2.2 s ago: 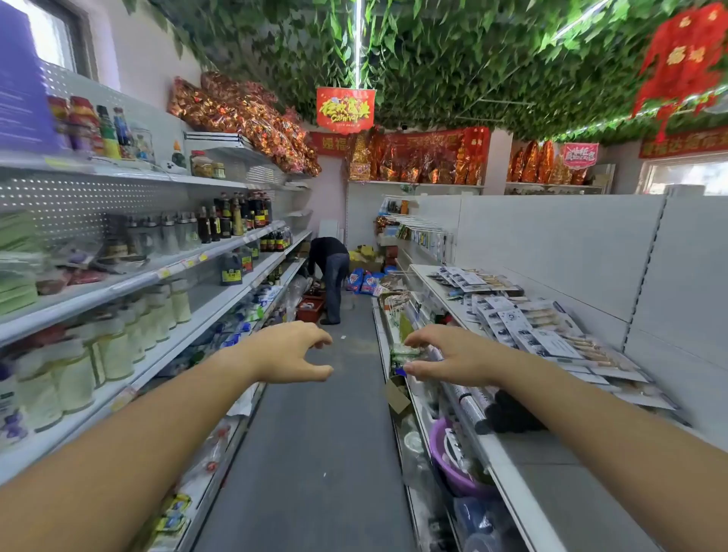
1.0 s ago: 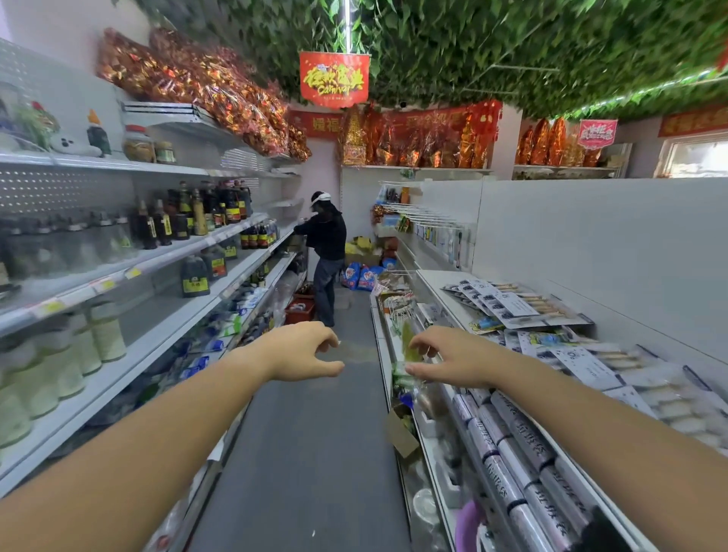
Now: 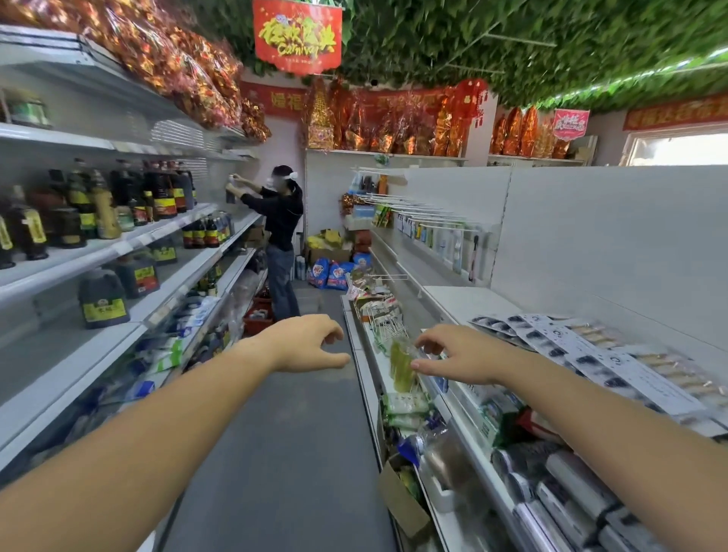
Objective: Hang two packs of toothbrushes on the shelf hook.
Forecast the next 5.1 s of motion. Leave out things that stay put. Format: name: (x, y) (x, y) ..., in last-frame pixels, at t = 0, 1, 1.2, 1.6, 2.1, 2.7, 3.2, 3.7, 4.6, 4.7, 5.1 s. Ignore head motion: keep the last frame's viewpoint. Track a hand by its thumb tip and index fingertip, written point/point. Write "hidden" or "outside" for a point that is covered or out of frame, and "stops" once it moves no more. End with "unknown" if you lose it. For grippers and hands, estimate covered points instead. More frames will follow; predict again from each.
six-pack of toothbrushes: hidden hidden (528, 317) (528, 317) (528, 317) (537, 315) (530, 309) (517, 294) (477, 252) (459, 251) (375, 257)
six-pack of toothbrushes: hidden hidden hidden hidden (623, 363) (640, 378) (627, 363) (619, 355) (548, 275) (528, 269) (432, 258)
left hand: (350, 354)/(343, 334) (409, 270)/(405, 265) (427, 265)/(425, 259) (478, 272)/(479, 272) (531, 299)/(512, 306) (535, 316)/(530, 321) (530, 308)/(533, 315) (511, 288)/(515, 290) (457, 262)/(462, 246) (440, 261)/(444, 246) (359, 266)/(361, 253)
right hand: (409, 362)/(415, 346) (440, 271)/(447, 269) (459, 268)/(469, 268) (511, 274)/(532, 277) (590, 313)/(631, 331) (646, 375)/outside (625, 360)/(689, 412) (613, 358)/(665, 401) (567, 294)/(587, 286) (544, 287)/(562, 277) (429, 269)/(468, 268)

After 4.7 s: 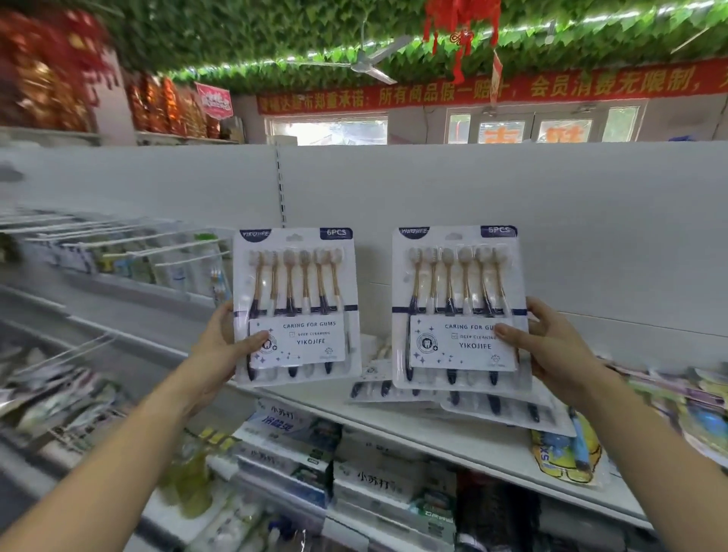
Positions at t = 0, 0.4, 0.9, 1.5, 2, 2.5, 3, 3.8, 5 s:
six-pack of toothbrushes: (297, 305) (80, 404) outside outside outside outside outside outside outside
six-pack of toothbrushes: (461, 308) (296, 357) (45, 425) outside outside outside outside outside outside
left hand: (270, 337)/(249, 302) (31, 460)/(9, 415) outside outside outside outside outside outside outside
right hand: (495, 328)/(498, 305) (338, 398)/(353, 338) (69, 445)/(116, 399) outside outside outside outside outside outside

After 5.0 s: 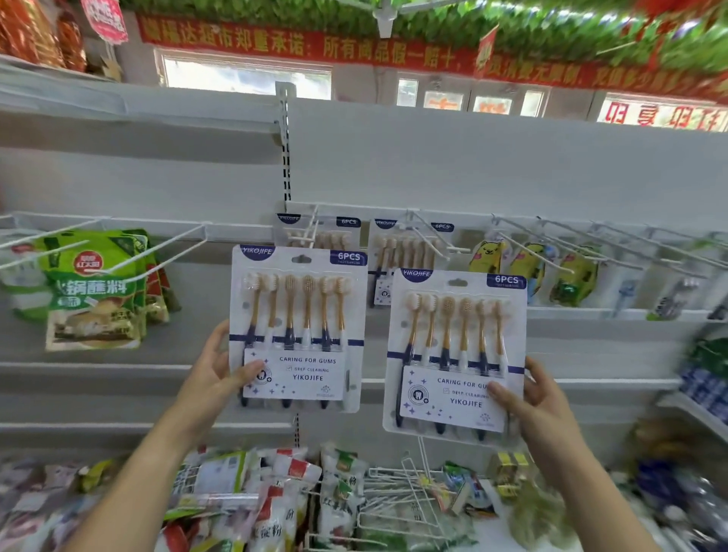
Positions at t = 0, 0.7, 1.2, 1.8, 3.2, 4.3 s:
six-pack of toothbrushes: (298, 329) (309, 311) (315, 308) (315, 292) (315, 271) (318, 262)
six-pack of toothbrushes: (455, 354) (447, 336) (455, 331) (428, 302) (418, 273) (409, 267)
left hand: (271, 359)/(243, 315) (280, 342)/(262, 303) (285, 338)/(268, 300) (291, 316)/(266, 284) (289, 292)/(275, 281) (476, 332)/(455, 320)
right hand: (489, 392)/(496, 356) (476, 363)/(489, 336) (492, 365)/(498, 335) (455, 322)/(479, 298) (440, 293)/(450, 288) (563, 351)/(575, 337)

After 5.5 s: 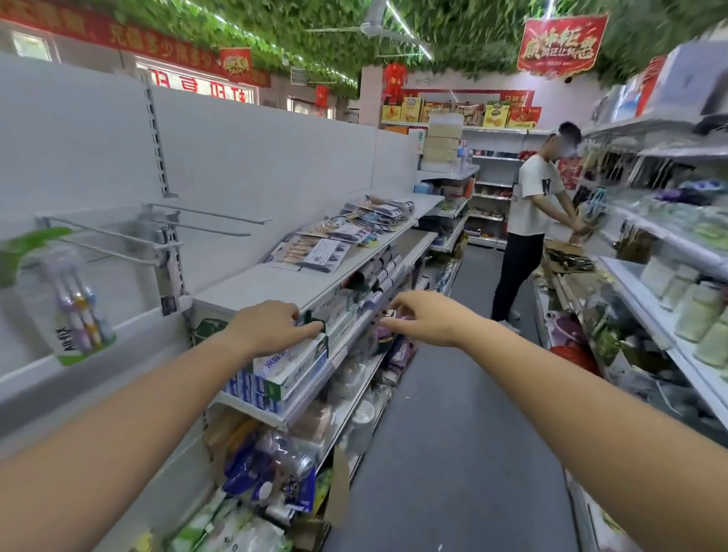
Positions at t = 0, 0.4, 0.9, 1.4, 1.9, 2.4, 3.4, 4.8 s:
six-pack of toothbrushes: (309, 252) (309, 252) (309, 252) (309, 252) (310, 257) (310, 255) (307, 251) (377, 344)
six-pack of toothbrushes: (344, 231) (344, 231) (344, 231) (344, 231) (345, 230) (347, 224) (340, 227) (343, 287)
left hand: (323, 322)/(294, 326) (340, 272)/(317, 274) (342, 251)/(318, 265) (328, 243)/(300, 262) (329, 249)/(289, 264) (322, 251)/(296, 260) (318, 246)/(289, 251) (404, 367)/(384, 369)
right hand: (380, 319)/(393, 311) (396, 273)/(406, 272) (402, 240)/(401, 239) (373, 219)/(374, 222) (354, 228)/(368, 228) (359, 218)/(361, 222) (351, 221)/(352, 224) (373, 282)/(362, 271)

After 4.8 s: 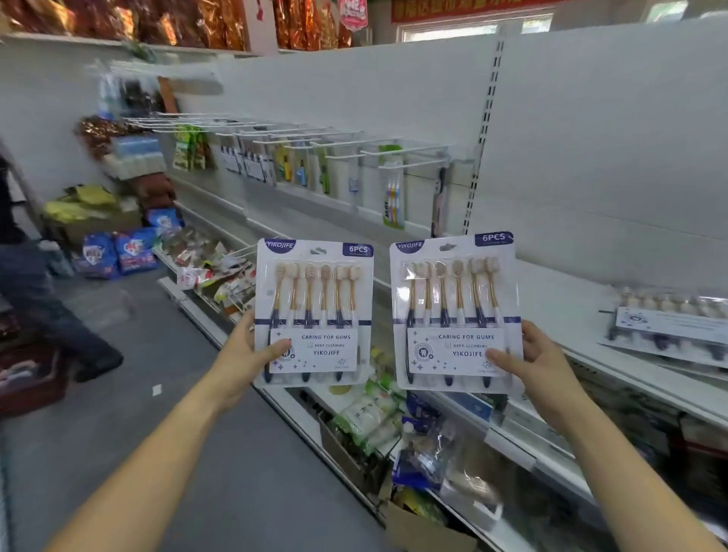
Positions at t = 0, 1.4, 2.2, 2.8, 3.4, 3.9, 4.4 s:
six-pack of toothbrushes: (313, 313) (68, 316) (61, 248) (115, 201) (161, 170) (172, 161) (178, 156)
six-pack of toothbrushes: (456, 313) (176, 284) (149, 235) (182, 199) (198, 176) (187, 165) (185, 162)
left hand: (288, 345)/(277, 310) (50, 344)/(34, 325) (46, 267)/(34, 255) (104, 209)/(99, 207) (147, 177)/(152, 169) (154, 169)/(159, 154) (164, 164)/(166, 143)
right hand: (486, 354)/(494, 325) (177, 292)/(202, 285) (147, 238)/(169, 237) (179, 207)/(194, 202) (189, 187)/(207, 184) (181, 186)/(190, 174) (177, 178)/(193, 171)

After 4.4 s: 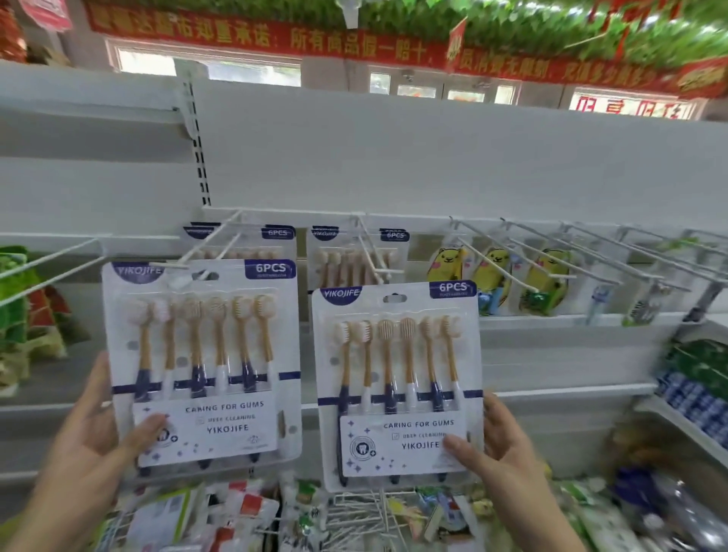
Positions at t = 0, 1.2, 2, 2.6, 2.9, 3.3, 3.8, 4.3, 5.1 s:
six-pack of toothbrushes: (205, 366) (213, 368) (210, 368) (211, 350) (229, 312) (233, 294) (237, 288) (227, 289) hidden
six-pack of toothbrushes: (398, 385) (376, 372) (363, 353) (348, 336) (355, 309) (355, 294) (354, 289) (344, 291) hidden
left hand: (168, 420)/(127, 346) (162, 421)/(109, 355) (164, 421)/(114, 355) (169, 386)/(135, 336) (201, 337)/(178, 298) (210, 315)/(190, 280) (208, 312)/(194, 290) (307, 358)/(295, 335) outside
right hand: (443, 448)/(454, 398) (422, 420)/(437, 368) (417, 411)/(427, 345) (396, 379)/(409, 337) (386, 342)/(396, 319) (385, 326)/(409, 303) (386, 326)/(400, 315) (429, 391)/(443, 369) outside

